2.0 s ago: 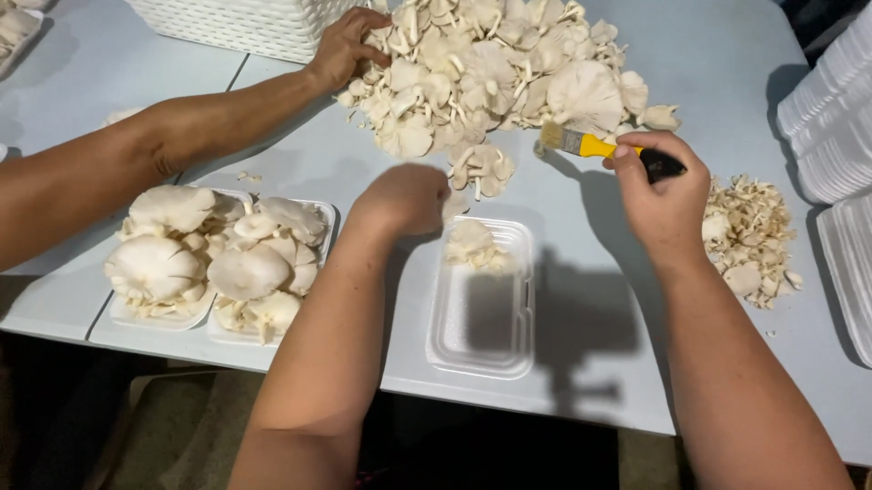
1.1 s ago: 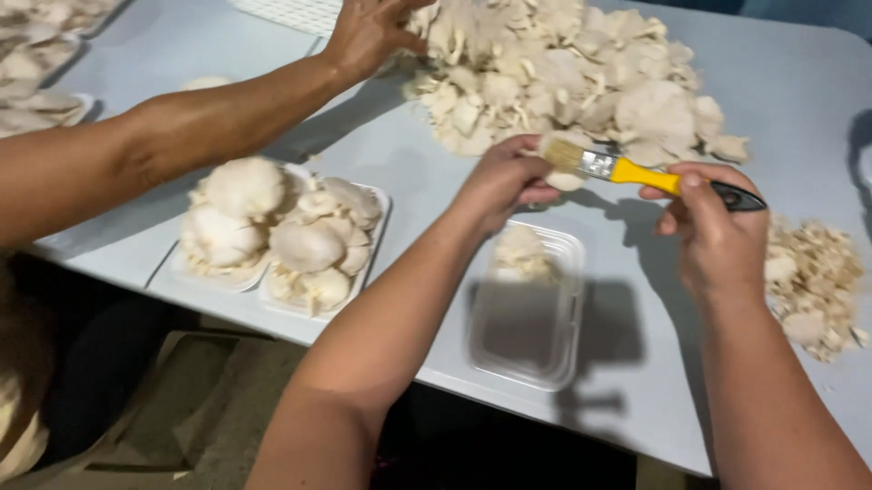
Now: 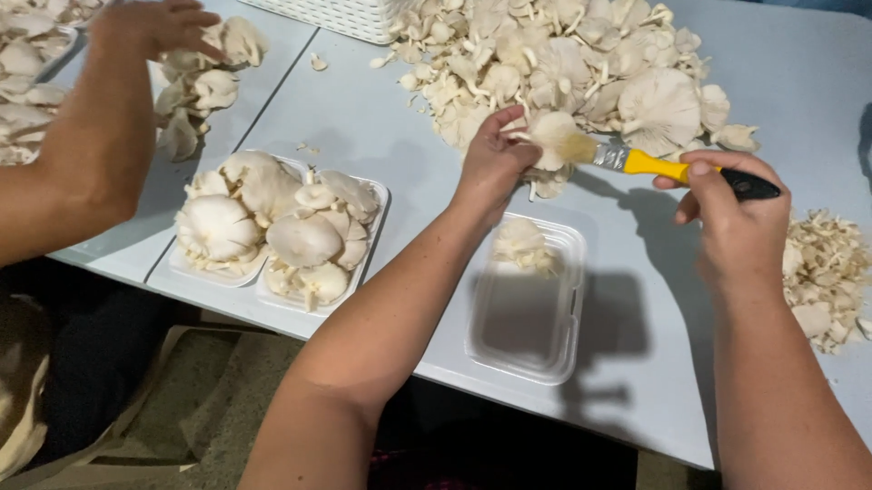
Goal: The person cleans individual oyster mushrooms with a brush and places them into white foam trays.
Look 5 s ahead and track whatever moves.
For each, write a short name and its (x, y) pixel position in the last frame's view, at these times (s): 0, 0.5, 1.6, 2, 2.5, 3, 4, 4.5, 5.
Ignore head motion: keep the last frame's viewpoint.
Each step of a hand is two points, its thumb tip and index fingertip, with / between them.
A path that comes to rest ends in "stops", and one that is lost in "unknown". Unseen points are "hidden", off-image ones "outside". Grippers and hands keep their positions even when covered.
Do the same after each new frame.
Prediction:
yellow and black brush: (661, 166) (657, 164) (686, 159) (686, 159) (690, 162) (684, 163) (667, 171) (649, 173) (671, 163)
broad oyster mushroom: (552, 137) (559, 142) (545, 139) (556, 137) (552, 261) (553, 251) stops
small oyster mushroom: hidden hidden hidden hidden hidden (504, 144) (495, 141) (544, 141) (542, 146)
left hand: (539, 151)/(526, 112) (544, 156)/(541, 116) (530, 151)/(524, 114) (536, 152)/(541, 106) (530, 257)/(571, 258) (500, 145)/(518, 136) (479, 148)/(498, 132) (540, 159)/(548, 139) (543, 152)/(546, 148)
right hand: (699, 162)/(685, 164) (695, 162)/(682, 160) (718, 157)/(703, 155) (720, 155)/(707, 153) (721, 154)/(712, 154) (716, 155)/(705, 157) (691, 163)/(684, 164) (686, 168)/(672, 166) (706, 161)/(694, 157)

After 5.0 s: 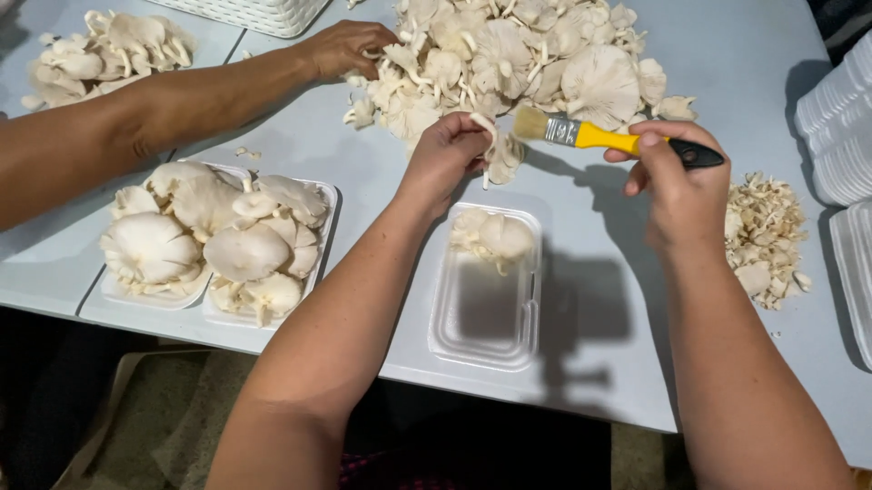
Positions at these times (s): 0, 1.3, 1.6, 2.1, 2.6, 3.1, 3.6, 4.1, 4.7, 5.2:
yellow and black brush: (610, 140) (601, 145) (626, 132) (619, 137) (617, 139) (619, 138) (614, 140) (596, 148) (619, 140) (613, 143)
small oyster mushroom: (489, 132) (486, 127) (520, 175) (517, 245) (514, 263) stops
small oyster mushroom: hidden hidden hidden hidden hidden (499, 128) (496, 136) (497, 137) (499, 143) (518, 190)
left hand: (488, 139)/(490, 134) (477, 120)/(476, 114) (509, 191)/(532, 187) (517, 256)/(526, 260) (513, 155)/(506, 146) (499, 136)/(506, 114) (489, 137)/(495, 122) (491, 131)/(498, 128) (492, 144)/(506, 134) (510, 205)/(531, 199)
right hand: (642, 136)/(631, 133) (630, 141)/(620, 140) (659, 127)/(648, 126) (649, 130)/(640, 132) (647, 130)/(638, 133) (652, 131)/(639, 131) (646, 132)/(635, 133) (629, 141)/(617, 139) (646, 130)/(639, 130) (638, 134)/(631, 136)

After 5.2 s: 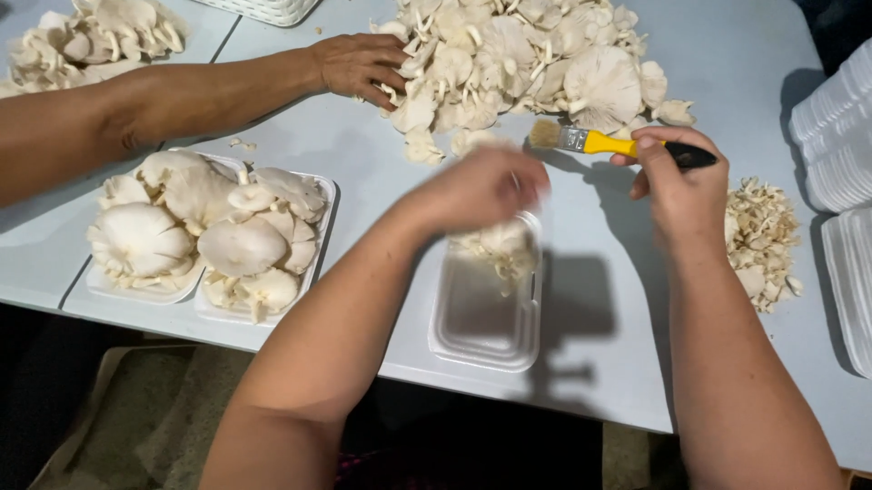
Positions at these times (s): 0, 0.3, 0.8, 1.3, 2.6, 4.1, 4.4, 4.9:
yellow and black brush: (617, 146) (613, 149) (608, 147) (595, 152) (614, 141) (627, 137) (622, 139) (607, 148)
round-capped oyster mushroom: hidden (458, 131) (512, 137) (511, 134) (497, 126) (501, 169) (482, 220) (482, 220)
left hand: (513, 205)/(535, 200) (440, 134)/(454, 132) (499, 150)/(494, 146) (494, 149)/(496, 126) (490, 135)/(498, 134) (477, 182)/(520, 145) (454, 190)/(496, 188) (428, 152)/(450, 137)

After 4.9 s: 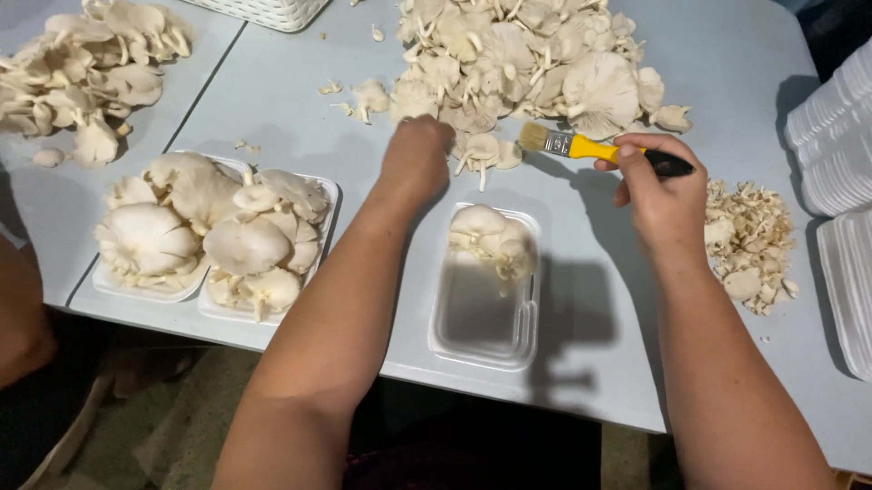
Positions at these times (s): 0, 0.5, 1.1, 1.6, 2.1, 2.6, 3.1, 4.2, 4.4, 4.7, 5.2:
yellow and black brush: (601, 151) (601, 148) (609, 152) (599, 150) (593, 158) (603, 150) (592, 151) (626, 144) (621, 148) (610, 151) (626, 138)
small oyster mushroom: hidden (472, 121) (496, 146) (488, 137) (489, 126) (490, 139) (494, 129) (509, 154) hidden hidden hidden
small oval oyster mushroom: hidden hidden hidden hidden hidden hidden hidden hidden (479, 146) (482, 138) (509, 131)
left hand: (426, 155)/(448, 140) (455, 131)/(461, 114) (479, 138)/(487, 122) (475, 131)/(482, 114) (470, 124)/(475, 113) (487, 124)/(484, 126) (475, 108)/(471, 127) (497, 167)/(512, 163) (455, 150)/(463, 145) (459, 157)/(458, 160) (503, 159)/(488, 153)
right hand: (626, 146)/(619, 144) (630, 144)/(621, 139) (634, 142)/(627, 138) (636, 142)/(623, 137) (615, 152)/(607, 153) (636, 146)/(624, 143) (626, 147)/(616, 143) (656, 134)/(648, 135) (649, 136)/(640, 141) (638, 141)/(630, 143) (654, 134)/(643, 134)

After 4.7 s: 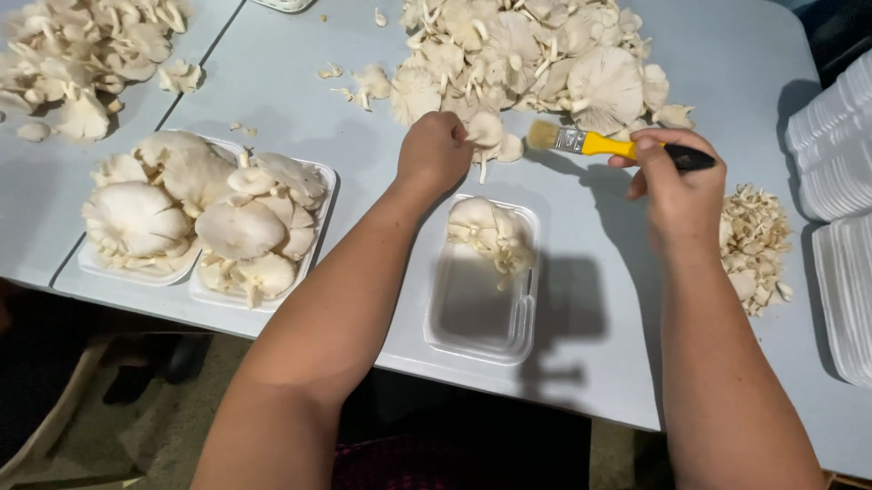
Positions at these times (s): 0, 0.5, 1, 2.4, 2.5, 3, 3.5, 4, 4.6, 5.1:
yellow and black brush: (614, 146) (632, 134) (637, 135) (633, 136) (634, 135) (631, 137) (619, 141) (629, 133) (614, 140) (611, 141)
small oval oyster mushroom: (484, 129) (513, 122) (504, 126) (518, 245) (514, 251) (508, 256) (508, 256) (508, 256) hidden hidden
short-stemmed oyster mushroom: hidden hidden hidden (472, 137) (472, 137) (481, 143) (474, 122) (500, 121) (493, 136) (489, 131)
left hand: (460, 147)/(459, 150) (506, 150)/(491, 143) (490, 145)/(487, 126) (493, 222)/(533, 247) (497, 240)/(532, 256) (473, 140)/(488, 136) (460, 127)/(477, 120) (487, 120)/(490, 107) (495, 112)/(478, 121) (489, 105)/(474, 114)
right hand: (643, 137)/(635, 139) (660, 130)/(649, 129) (660, 130)/(652, 128) (664, 130)/(653, 130) (663, 129)/(652, 130) (658, 131)/(647, 132) (643, 137)/(635, 135) (661, 132)/(649, 127) (654, 137)/(641, 132) (646, 140)/(634, 132)

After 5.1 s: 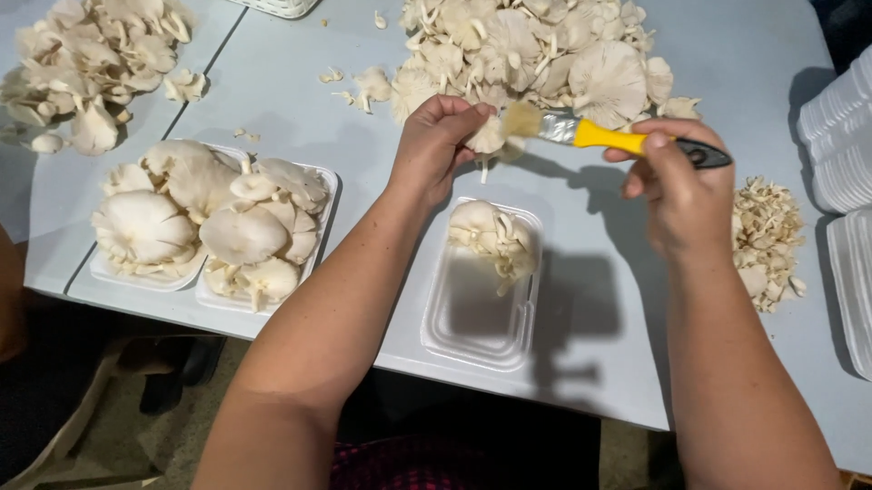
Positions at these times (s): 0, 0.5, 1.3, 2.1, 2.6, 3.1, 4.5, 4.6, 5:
yellow and black brush: (610, 139) (623, 138) (616, 143) (624, 142) (623, 141) (620, 142) (647, 127) (666, 119) (636, 130)
short-stemmed oyster mushroom: (486, 132) (500, 160) (480, 281) (490, 279) (485, 276) (479, 271) stops
thin-stemmed oyster mushroom: (373, 86) (373, 86) (373, 86) (373, 86) (373, 86) (385, 62) (540, 111) (544, 106) (538, 115)
left hand: (485, 106)/(471, 115) (511, 146)/(503, 130) (447, 294)/(475, 297) (480, 323)/(472, 307) (462, 282)/(464, 289) (396, 50)/(403, 28) (518, 120)/(527, 110) (508, 121)/(525, 114) (515, 124)/(527, 113)
right hand: (645, 136)/(634, 129) (658, 128)/(644, 128) (644, 131)/(636, 135) (648, 132)/(639, 134) (648, 131)/(639, 134) (648, 131)/(638, 134) (684, 121)/(671, 122) (699, 116)/(685, 119) (663, 130)/(658, 125)

